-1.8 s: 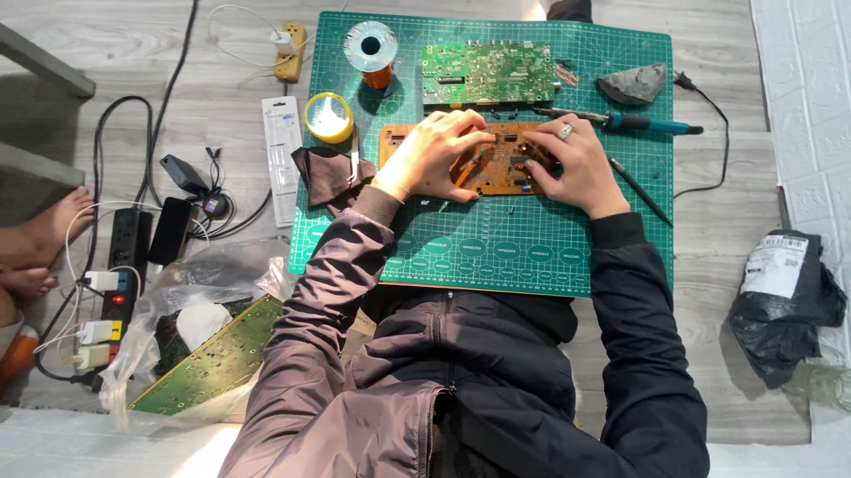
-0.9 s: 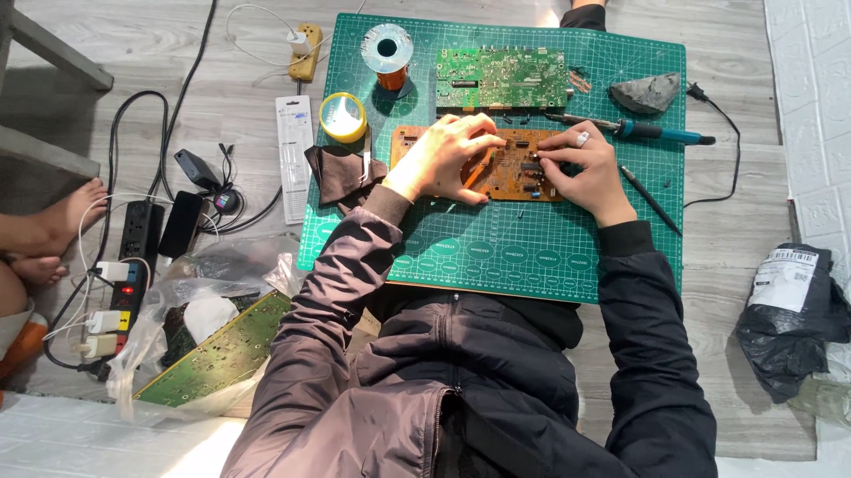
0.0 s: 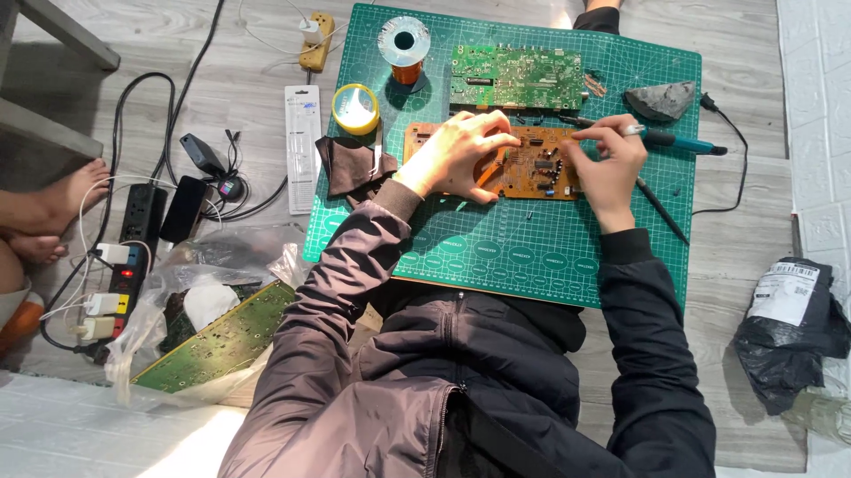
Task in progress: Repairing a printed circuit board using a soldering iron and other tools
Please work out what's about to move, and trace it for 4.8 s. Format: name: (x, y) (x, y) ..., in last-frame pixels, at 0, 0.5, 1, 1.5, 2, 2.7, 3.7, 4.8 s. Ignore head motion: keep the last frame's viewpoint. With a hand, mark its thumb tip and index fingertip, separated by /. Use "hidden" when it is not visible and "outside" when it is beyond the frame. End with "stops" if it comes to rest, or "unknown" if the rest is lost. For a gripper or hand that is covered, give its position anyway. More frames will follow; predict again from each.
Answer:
left hand: (494, 198)/(512, 141) (495, 199)/(511, 142) (496, 198)/(510, 143) (496, 199)/(510, 142) (495, 199)/(510, 145) (495, 197)/(507, 142) (439, 87)/(433, 68) (503, 204)/(524, 150)
right hand: (570, 139)/(572, 137) (609, 147)/(585, 143) (562, 149)/(558, 152) (541, 153)/(555, 150) (551, 155)/(545, 148) (552, 161)/(550, 168) (558, 159)/(558, 167) (561, 161)/(562, 145)

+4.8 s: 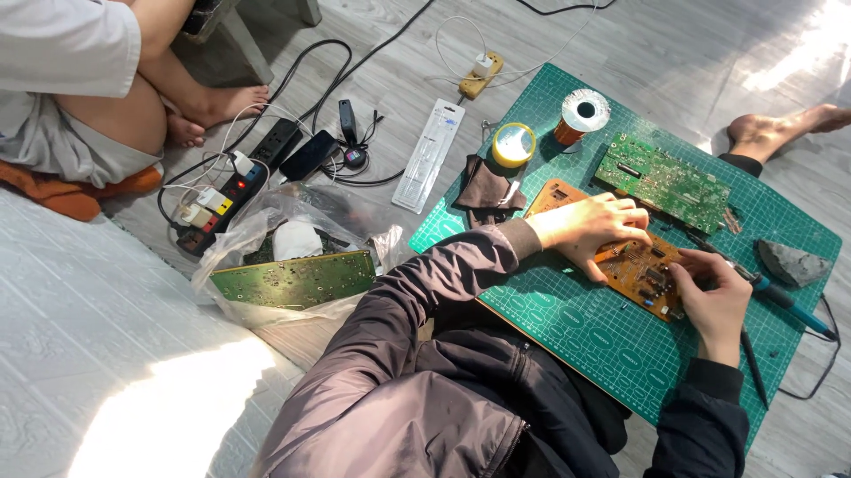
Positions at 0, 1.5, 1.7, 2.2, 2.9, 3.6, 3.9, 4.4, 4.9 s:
left hand: (600, 278)/(648, 240) (596, 278)/(642, 241) (598, 278)/(639, 242) (597, 274)/(637, 237) stops
right hand: (675, 266)/(683, 253) (668, 277)/(677, 268) (671, 271)/(680, 255) (672, 265)/(681, 256) (670, 263)/(676, 250) (670, 257)/(666, 253) (673, 267)/(666, 255) (669, 265)/(673, 243) (670, 268)/(676, 242)

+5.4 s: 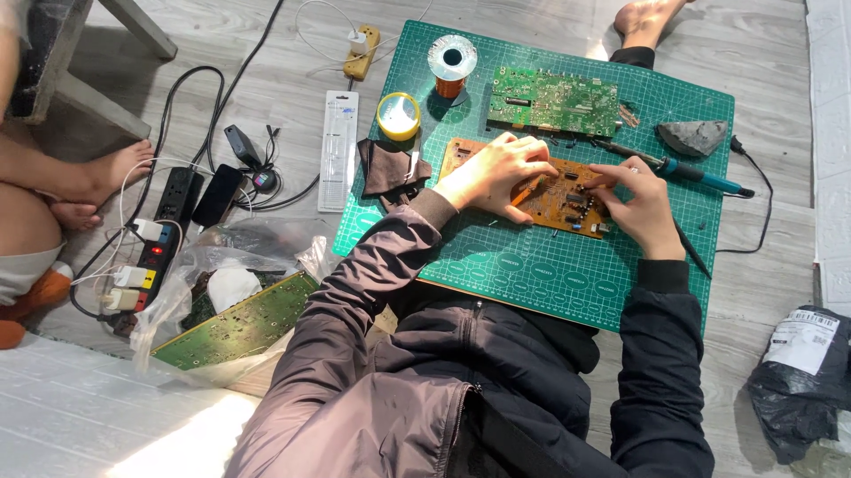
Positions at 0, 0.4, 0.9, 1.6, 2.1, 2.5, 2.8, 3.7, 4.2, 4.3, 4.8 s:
right hand: (593, 191)/(590, 166) (593, 191)/(589, 159) (594, 193)/(590, 164) (590, 189)/(588, 164) (593, 193)/(591, 164) (594, 192)/(592, 168) (592, 193)/(592, 158) (590, 191)/(611, 140) (594, 194)/(611, 147) (593, 191)/(612, 145) (595, 195)/(600, 153)

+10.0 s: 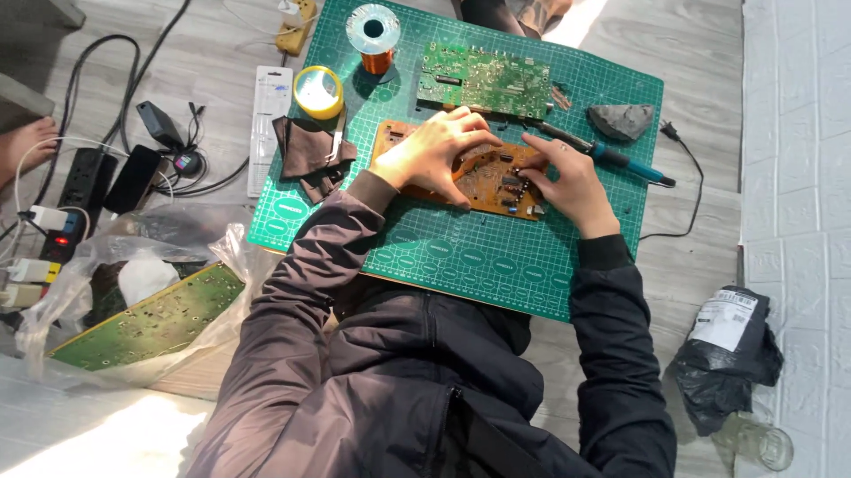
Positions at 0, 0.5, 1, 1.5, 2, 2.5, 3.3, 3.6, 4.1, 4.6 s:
right hand: (520, 174)/(523, 136) (524, 175)/(517, 138) (522, 171)/(517, 143) (524, 171)/(526, 129) (520, 173)/(529, 121) (525, 172)/(521, 131) (523, 170)/(521, 130) (521, 170)/(511, 130) (522, 172)/(512, 142) (519, 173)/(512, 152)

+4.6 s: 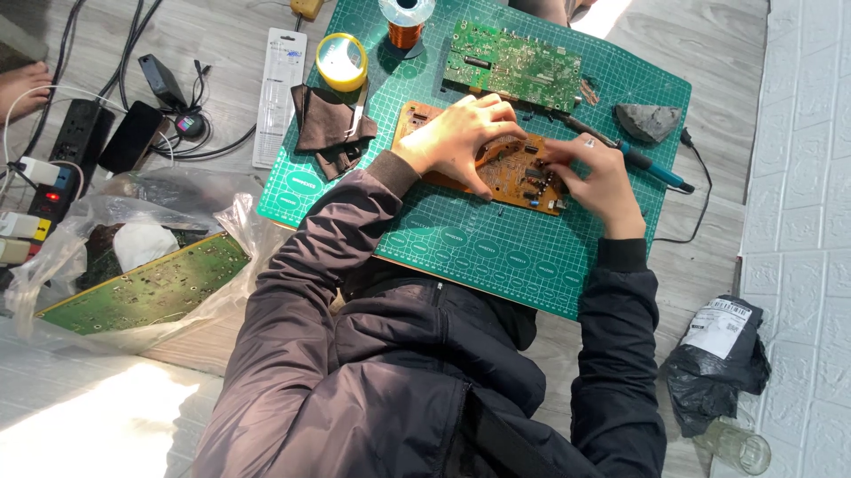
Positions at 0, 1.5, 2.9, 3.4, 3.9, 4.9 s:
right hand: (546, 166)/(542, 143) (552, 161)/(548, 159) (553, 163)/(547, 149) (547, 164)/(546, 155) (548, 159)/(557, 161) (544, 163)/(552, 163)

